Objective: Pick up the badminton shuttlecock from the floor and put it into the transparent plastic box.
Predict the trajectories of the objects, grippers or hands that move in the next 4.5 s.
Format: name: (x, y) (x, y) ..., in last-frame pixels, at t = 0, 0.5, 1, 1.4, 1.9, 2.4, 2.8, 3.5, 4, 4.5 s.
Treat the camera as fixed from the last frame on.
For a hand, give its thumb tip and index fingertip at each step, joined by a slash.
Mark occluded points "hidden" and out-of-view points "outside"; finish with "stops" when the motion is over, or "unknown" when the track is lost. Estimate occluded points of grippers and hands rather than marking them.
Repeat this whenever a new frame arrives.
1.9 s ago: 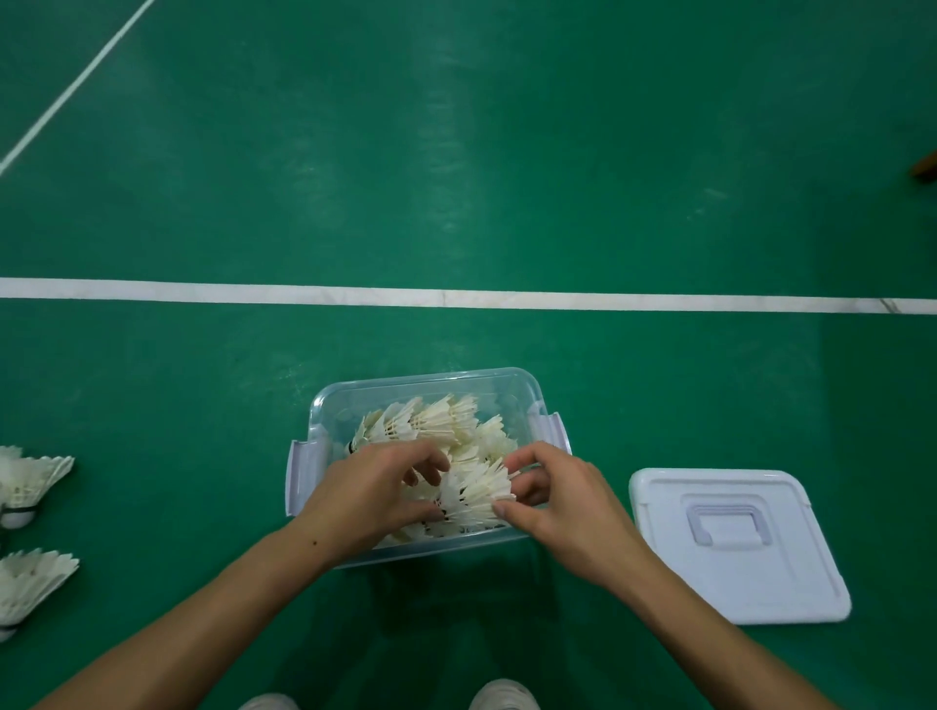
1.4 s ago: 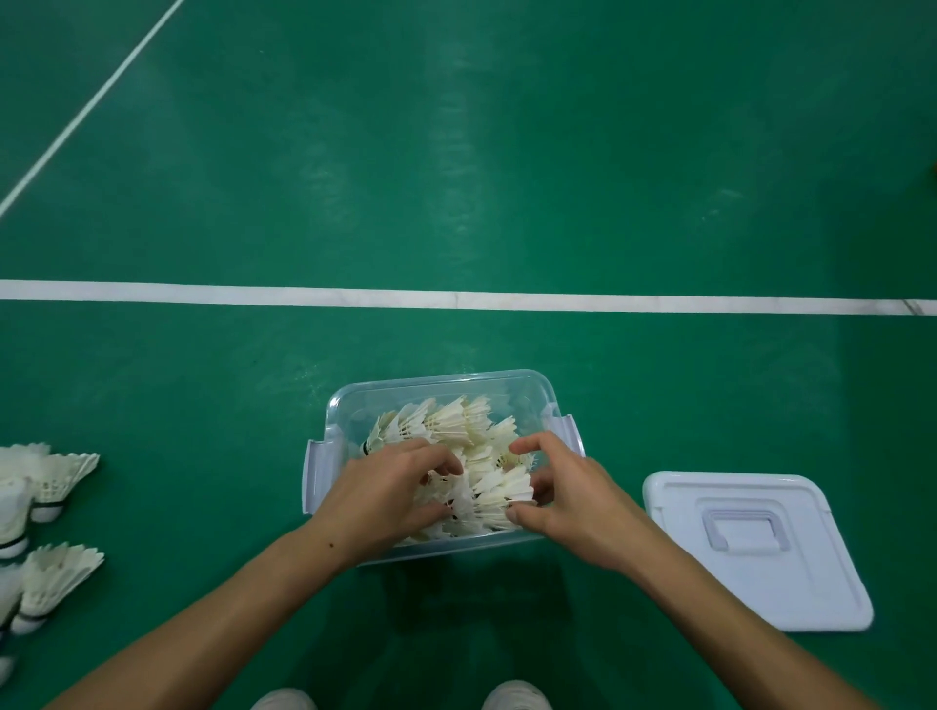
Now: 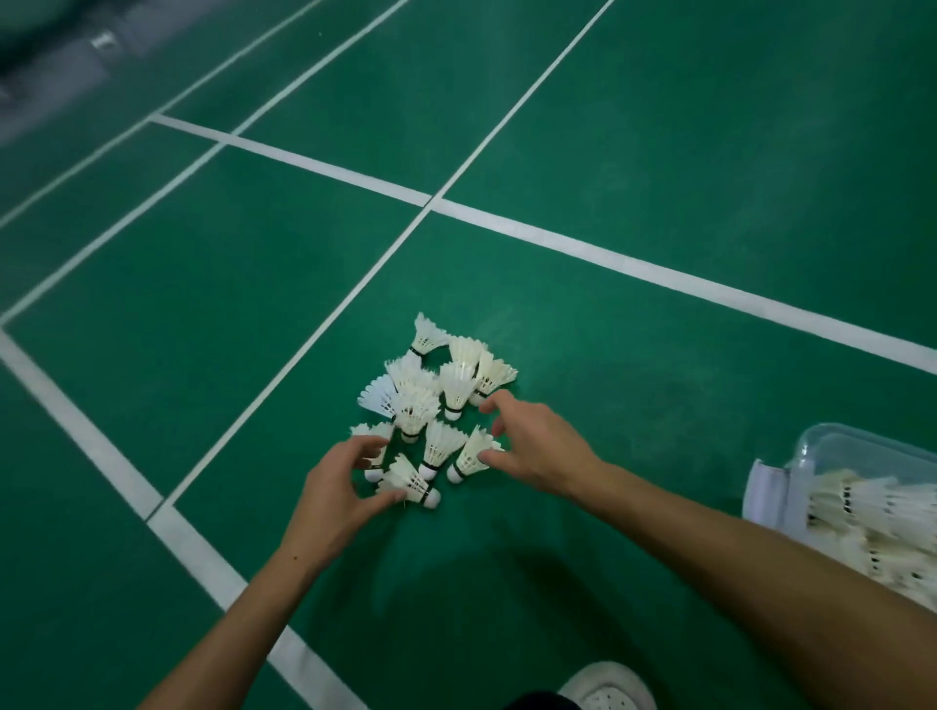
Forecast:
white feather shuttlecock: (473, 454) (493, 462) (679, 486) outside (833, 492) hidden hidden hidden hidden hidden
white feather shuttlecock: (439, 447) (468, 450) (588, 455) (814, 447) (792, 469) (856, 497) (885, 511) (873, 540) hidden hidden
white feather shuttlecock: (408, 482) (446, 505) (572, 517) (826, 556) (799, 572) (814, 553) (835, 542) (854, 543) (909, 534) outside
left hand: (408, 497)/(390, 446) (469, 456)/(471, 410) (613, 469)/(598, 466) (894, 483)/(859, 469) (862, 508)/(834, 495) (913, 525)/(894, 515) (931, 502)/(932, 447) outside/(930, 469) outside (866, 581)/(858, 509)
right hand: (478, 453)/(483, 409) (505, 457)/(498, 416) (725, 508)/(735, 452) outside (832, 542)/(845, 496) outside outside (909, 578)/(912, 540) outside outside

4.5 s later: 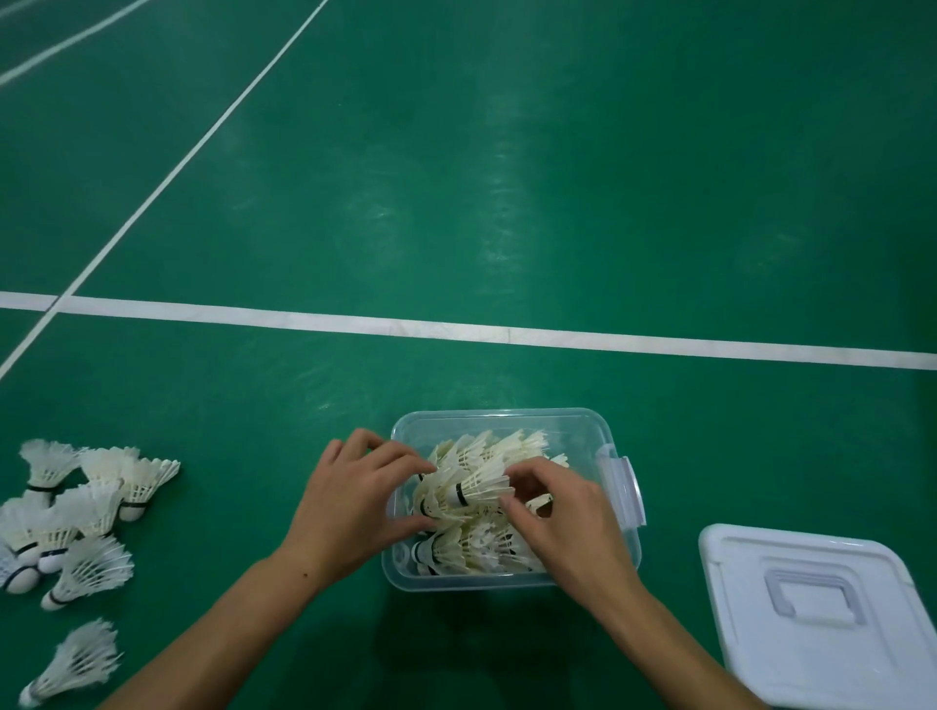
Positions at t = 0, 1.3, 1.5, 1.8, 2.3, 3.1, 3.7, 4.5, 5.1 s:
white feather shuttlecock: (75, 662) (75, 662) (75, 662) (75, 662) (66, 657) outside (305, 473) (445, 482) (479, 470)
white feather shuttlecock: (89, 571) (89, 571) (89, 571) (89, 571) (105, 568) (170, 559) (438, 423) (500, 487) hidden
bluish white shuttlecock: (12, 571) (12, 571) (12, 571) (12, 571) (12, 571) outside (306, 434) (429, 443) (472, 425)
left hand: (436, 530)/(431, 475) (272, 527)/(245, 461) (171, 570)/(136, 508) (51, 655)/(12, 584) (78, 673)/(42, 598) (7, 600)/outside (325, 517)/(307, 480) (454, 519)/(436, 470) (496, 502)/(478, 453)
right hand: (502, 496)/(504, 477) (315, 491)/(330, 448) (196, 535)/(213, 483) (101, 588)/(118, 535) (54, 601)/(63, 535) (143, 569)/(128, 525) (451, 455)/(461, 400) (510, 506)/(507, 460) (499, 501)/(507, 441)

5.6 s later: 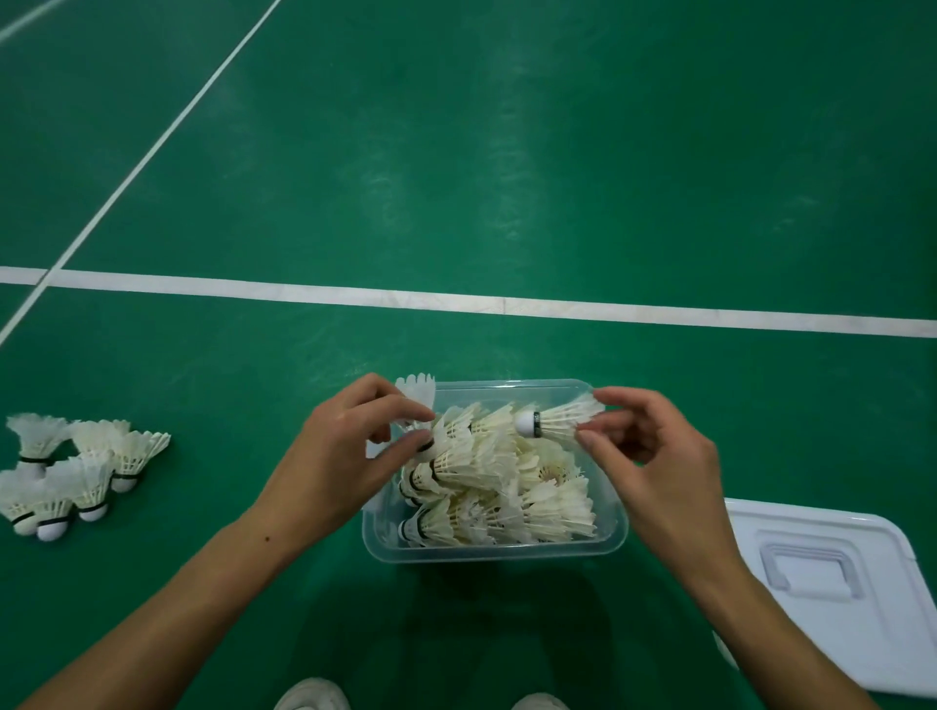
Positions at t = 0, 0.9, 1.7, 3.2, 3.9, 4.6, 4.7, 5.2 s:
bluish white shuttlecock: (416, 398) (503, 432) (548, 455) (532, 458) stops
cream feather shuttlecock: (136, 457) (136, 457) (136, 457) (136, 457) (141, 465) (436, 401) (510, 391) (587, 405)
white feather shuttlecock: (88, 485) (88, 485) (88, 485) (88, 485) (92, 481) (331, 400) (393, 394) (471, 442)
white feather shuttlecock: (51, 507) (51, 507) (51, 507) hidden (69, 540) (328, 480) (384, 475) (437, 513)
left hand: (432, 441)/(435, 418) (506, 439)/(499, 439) (478, 486)/(483, 434) (52, 522)/(11, 490) (85, 503)/(71, 492) (328, 445)/(311, 437) (389, 437)/(373, 424) (467, 471)/(470, 458)
right hand: (580, 440)/(595, 400) (530, 470)/(534, 410) (539, 468)/(558, 445) (138, 474)/(152, 437) (135, 461)/(121, 427) (445, 413)/(455, 364) (518, 403)/(536, 356) (593, 414)/(609, 370)

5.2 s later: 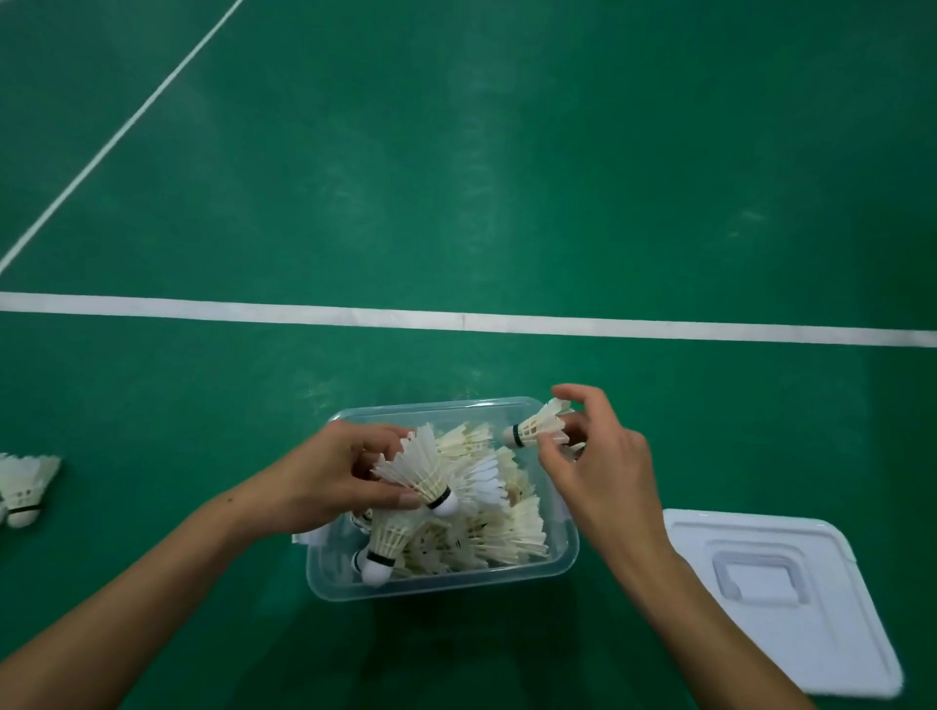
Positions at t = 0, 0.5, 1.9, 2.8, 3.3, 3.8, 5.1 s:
white feather shuttlecock: (420, 470) (444, 478) (461, 431) (486, 476) stops
white feather shuttlecock: (387, 545) (395, 522) (395, 463) (392, 480) (388, 470) (371, 477) hidden
left hand: (414, 502)/(418, 487) (442, 497)/(428, 482) (462, 448)/(466, 431) (405, 470)/(398, 454) (414, 492)/(406, 490) (394, 508)/(395, 397) (138, 521)/(109, 457)
right hand: (543, 436)/(557, 391) (514, 432)/(531, 384) (483, 435)/(468, 368) (504, 494)/(508, 465) (525, 498)/(528, 459) (401, 508)/(397, 482) (226, 493)/(243, 433)

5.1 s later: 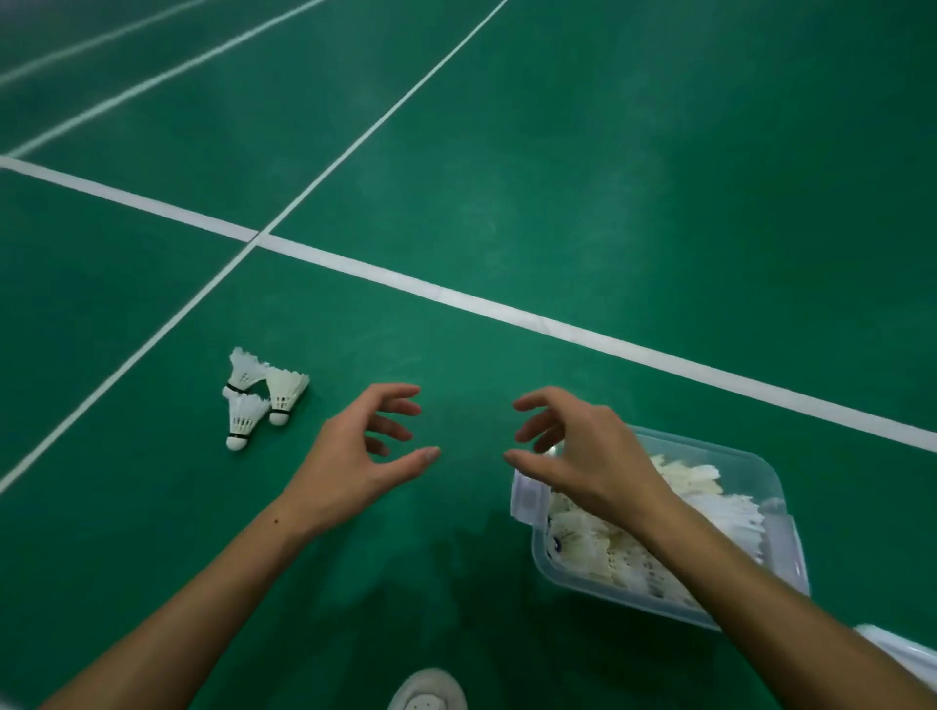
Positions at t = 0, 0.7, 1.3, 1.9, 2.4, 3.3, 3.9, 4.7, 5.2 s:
cream feather shuttlecock: (284, 394) (284, 394) (331, 397) (618, 450) (621, 543) (623, 549) hidden hidden hidden
white feather shuttlecock: (244, 372) (244, 372) (250, 366) (511, 433) (509, 439) (593, 458) (638, 471) (620, 553) hidden
white feather shuttlecock: (244, 419) (244, 419) (257, 408) (532, 514) (537, 505) (592, 538) (627, 542) (583, 508) (662, 512)
left hand: (437, 454)/(418, 395) (254, 417)/(226, 347) (272, 400)/(251, 394) (539, 519)/(510, 498) (540, 507)/(517, 487) (613, 538)/(574, 506) (641, 544)/(651, 485) (598, 513)/(584, 460) (673, 523)/(709, 458)
right hand: (502, 454)/(514, 408) (297, 388)/(298, 348) (344, 392)/(341, 363) (641, 468)/(648, 418) (635, 563)/(641, 505) (646, 538)/(646, 498) (659, 499)/(662, 493) (634, 567)/(618, 542) (682, 531)/(685, 470)

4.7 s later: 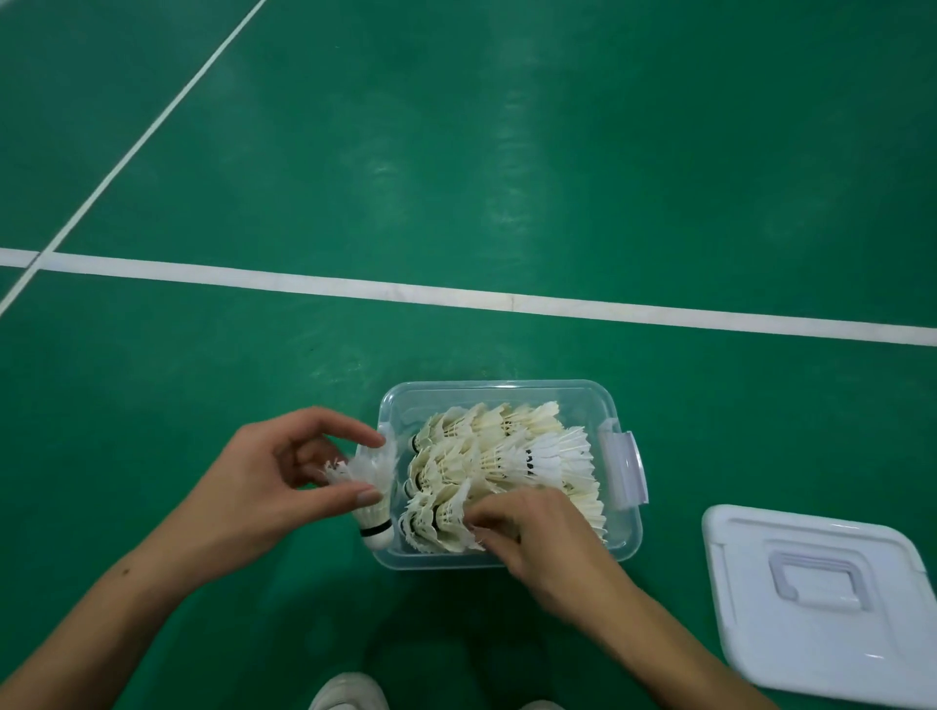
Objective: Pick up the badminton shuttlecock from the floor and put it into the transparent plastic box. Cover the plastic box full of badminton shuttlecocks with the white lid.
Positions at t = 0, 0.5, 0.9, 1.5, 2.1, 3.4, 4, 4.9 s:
white plastic lid with handle: (826, 600) (826, 600) (826, 600) (826, 600) (826, 600) (826, 600) (828, 608) (825, 436)
white feather shuttlecock: (369, 493) (452, 474) (473, 469) (493, 507) (506, 513) hidden hidden hidden
left hand: (383, 496)/(374, 438) (464, 483)/(486, 406) (468, 484)/(483, 391) (481, 556)/(458, 504) (498, 537)/(489, 499) (711, 481)/(664, 377) (814, 577)/(713, 469) (761, 434)/(721, 342)
right hand: (471, 527)/(456, 506) (486, 486)/(481, 421) (494, 492)/(501, 476) (516, 534)/(513, 534) (523, 540)/(529, 550) (719, 480)/(720, 442) (918, 597)/(933, 562) (914, 447)/outside

